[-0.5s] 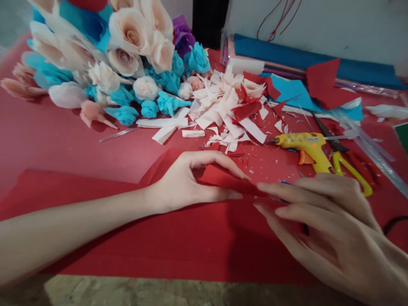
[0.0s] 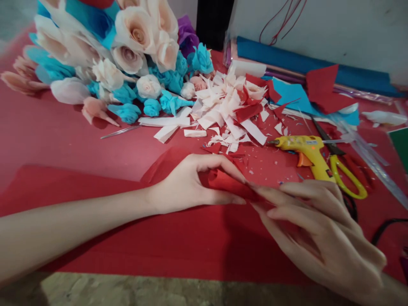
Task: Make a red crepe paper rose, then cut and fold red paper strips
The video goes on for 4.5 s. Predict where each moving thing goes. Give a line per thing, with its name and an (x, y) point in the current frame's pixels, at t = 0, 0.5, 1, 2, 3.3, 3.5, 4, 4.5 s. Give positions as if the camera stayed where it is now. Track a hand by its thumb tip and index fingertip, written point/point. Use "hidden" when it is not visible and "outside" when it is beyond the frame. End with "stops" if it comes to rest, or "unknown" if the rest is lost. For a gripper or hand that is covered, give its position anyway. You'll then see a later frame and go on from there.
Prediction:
red crepe paper rose on a wire stem: (228, 183) (227, 184) (226, 178) (247, 147) hidden hidden hidden hidden
left hand: (241, 200)/(244, 185) (242, 199)/(238, 188) (243, 194)/(240, 183) (257, 172)/(268, 97) unknown
right hand: (268, 204)/(272, 217) (267, 218)/(271, 222) (273, 203)/(279, 206) (277, 188)/(260, 186) (304, 214)/(303, 180) (299, 204)/(292, 173) (304, 201)/(289, 182) (288, 195)/(279, 186)

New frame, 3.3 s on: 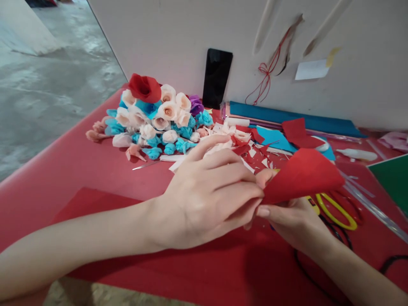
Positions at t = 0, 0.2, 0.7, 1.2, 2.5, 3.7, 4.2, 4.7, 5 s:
red crepe paper rose on a wire stem: (302, 176) (296, 173) (297, 173) (293, 176) (286, 171) (293, 177) (291, 183) (269, 222) (272, 228)
left hand: (258, 193)/(253, 197) (260, 190)/(251, 198) (258, 195)/(254, 195) (256, 192)/(248, 196) (251, 190)/(244, 196) (252, 190)/(246, 197) (237, 163)/(243, 165) (259, 204)/(271, 197) (261, 210)/(275, 201)
right hand: (255, 219)/(253, 198) (253, 214)/(249, 195) (255, 212)/(249, 201) (251, 210)/(247, 204) (251, 211)/(249, 198) (251, 206)/(250, 214) (255, 190)/(253, 181) (252, 195)/(246, 196) (254, 197)/(254, 212)

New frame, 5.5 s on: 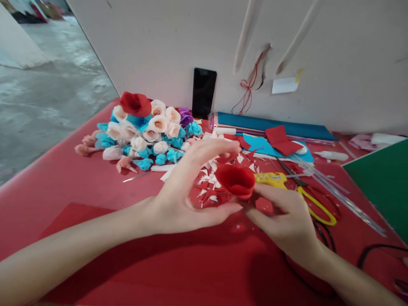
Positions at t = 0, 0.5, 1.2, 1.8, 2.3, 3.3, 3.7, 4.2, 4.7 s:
red crepe paper rose on a wire stem: (236, 181) (234, 180) (245, 160) (242, 163) (240, 165) (229, 170) (233, 177) (238, 177) (238, 177)
left hand: (236, 201)/(242, 156) (238, 191)/(230, 187) (226, 173)/(218, 178) (224, 193)/(219, 188) (238, 206)/(240, 204) (230, 185)/(237, 187) (230, 189)/(239, 196) (226, 181)/(231, 187) (230, 176)/(226, 181)
right hand: (243, 199)/(235, 201) (246, 202)/(240, 191) (247, 179)/(251, 170) (246, 179)/(248, 169) (246, 182)/(248, 172) (238, 199)/(233, 189) (234, 202)/(236, 200) (239, 195)/(239, 199) (240, 193)/(248, 204)

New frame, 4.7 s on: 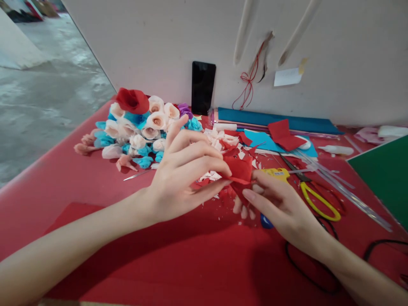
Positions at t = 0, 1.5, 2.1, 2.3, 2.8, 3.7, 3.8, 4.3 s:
red crepe paper rose on a wire stem: (239, 173) (234, 181) (232, 182) (230, 184) (235, 167) (222, 198) (222, 197) (221, 208)
left hand: (231, 173)/(227, 178) (229, 182)/(226, 187) (230, 177)/(225, 175) (224, 175)/(224, 178) (205, 154)/(225, 148) (218, 199)/(233, 200) (220, 199)/(230, 199) (222, 209)/(220, 215)
right hand: (242, 191)/(250, 201) (236, 203)/(225, 201) (235, 200)/(218, 196) (226, 208)/(217, 196) (246, 185)/(234, 206) (232, 205)/(229, 223) (232, 203)/(229, 211) (228, 209)/(230, 219)

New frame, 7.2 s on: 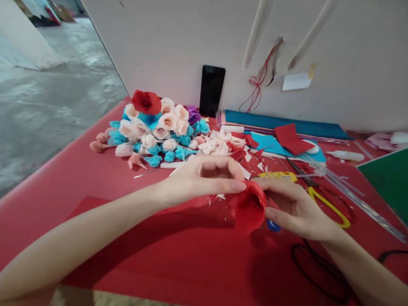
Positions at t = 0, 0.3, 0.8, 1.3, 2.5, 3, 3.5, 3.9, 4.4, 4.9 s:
red crepe paper rose on a wire stem: (249, 208) (249, 212) (256, 217) (270, 200) (294, 169) (308, 173) (311, 183) (299, 190) (300, 195) (289, 201)
left hand: (247, 187)/(240, 191) (250, 190)/(244, 193) (252, 194)/(246, 188) (262, 186)/(255, 171) unknown
right hand: (256, 210)/(244, 199) (256, 213)/(244, 204) (263, 217)/(250, 206) (276, 209)/(257, 192) (286, 195)/(281, 188) (287, 198)/(285, 189) (277, 208)/(280, 198) (257, 216)/(269, 207) (258, 212)/(272, 204) (256, 211)/(270, 210)

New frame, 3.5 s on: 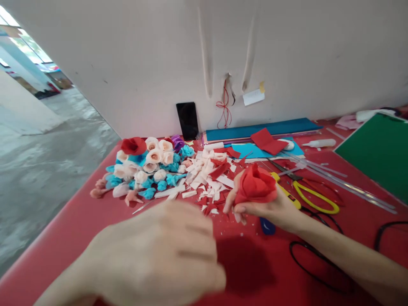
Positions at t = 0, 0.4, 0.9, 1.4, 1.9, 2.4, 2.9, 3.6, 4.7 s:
red crepe paper rose on a wire stem: (256, 185) (250, 193) (250, 197) (251, 203) (248, 203) (258, 201) (260, 209) (256, 210) (248, 186)
left hand: (223, 248)/(227, 252) (234, 206)/(236, 206) (235, 211)/(232, 210) unknown
right hand: (235, 213)/(239, 203) (226, 223)/(234, 213) (227, 219)/(236, 210) (228, 219)/(239, 214) (229, 218)/(238, 214) (231, 220)/(235, 206) (228, 225)/(241, 219) (238, 207)/(240, 211) (226, 206)/(231, 207)

